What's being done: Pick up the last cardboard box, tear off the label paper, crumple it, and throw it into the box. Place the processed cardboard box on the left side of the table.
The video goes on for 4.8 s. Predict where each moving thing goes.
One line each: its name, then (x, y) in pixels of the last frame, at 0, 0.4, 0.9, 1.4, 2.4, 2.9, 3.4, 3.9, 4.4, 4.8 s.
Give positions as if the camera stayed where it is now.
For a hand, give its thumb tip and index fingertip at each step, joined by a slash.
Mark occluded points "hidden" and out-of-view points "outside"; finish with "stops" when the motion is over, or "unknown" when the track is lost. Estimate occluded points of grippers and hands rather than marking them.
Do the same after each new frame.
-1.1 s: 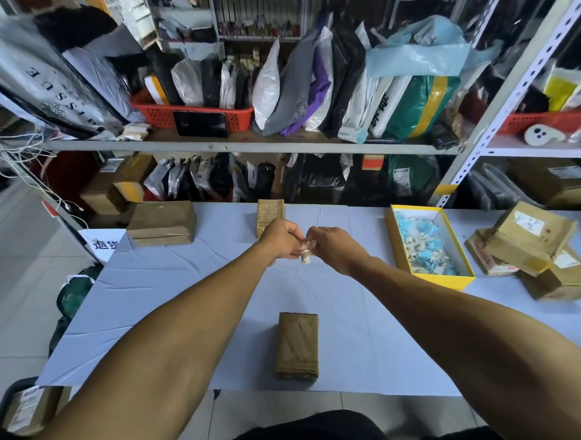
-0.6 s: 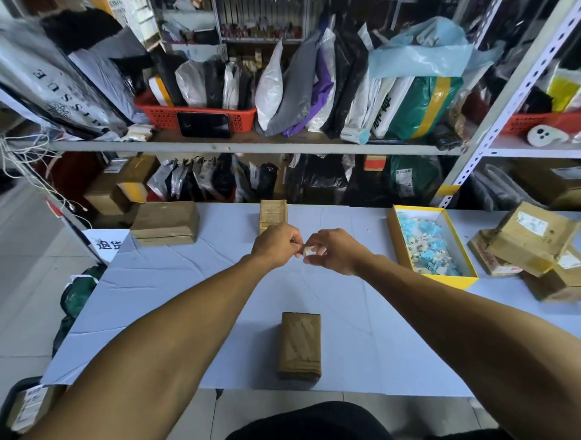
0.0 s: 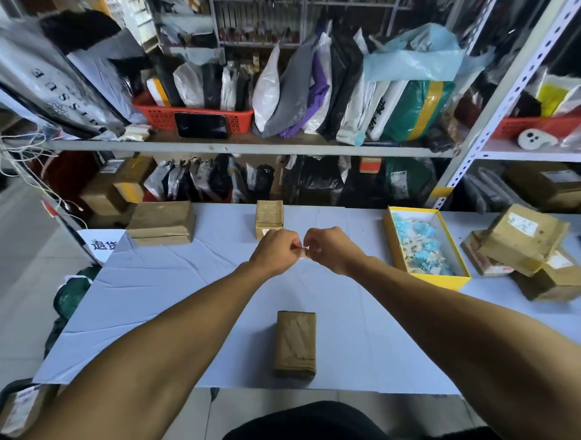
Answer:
small white label paper: (303, 249) (303, 254) (300, 249) (297, 251) (321, 262) hidden hidden hidden hidden hidden
left hand: (300, 249)/(299, 250) (303, 250)/(296, 251) (296, 248)/(299, 254) (297, 244)/(291, 253) (319, 257)/(314, 257) (437, 228)/(431, 225) (442, 207)/(444, 208) (396, 221)/(397, 198) (274, 302)/(267, 268) (290, 371)/(284, 321)
right hand: (308, 250)/(307, 245) (304, 253)/(305, 246) (301, 252)/(300, 248) (305, 254)/(301, 252) (354, 244)/(349, 243) (466, 235)/(457, 230) (473, 212)/(468, 211) (421, 216)/(418, 214) (331, 268)/(321, 258) (315, 345)/(315, 316)

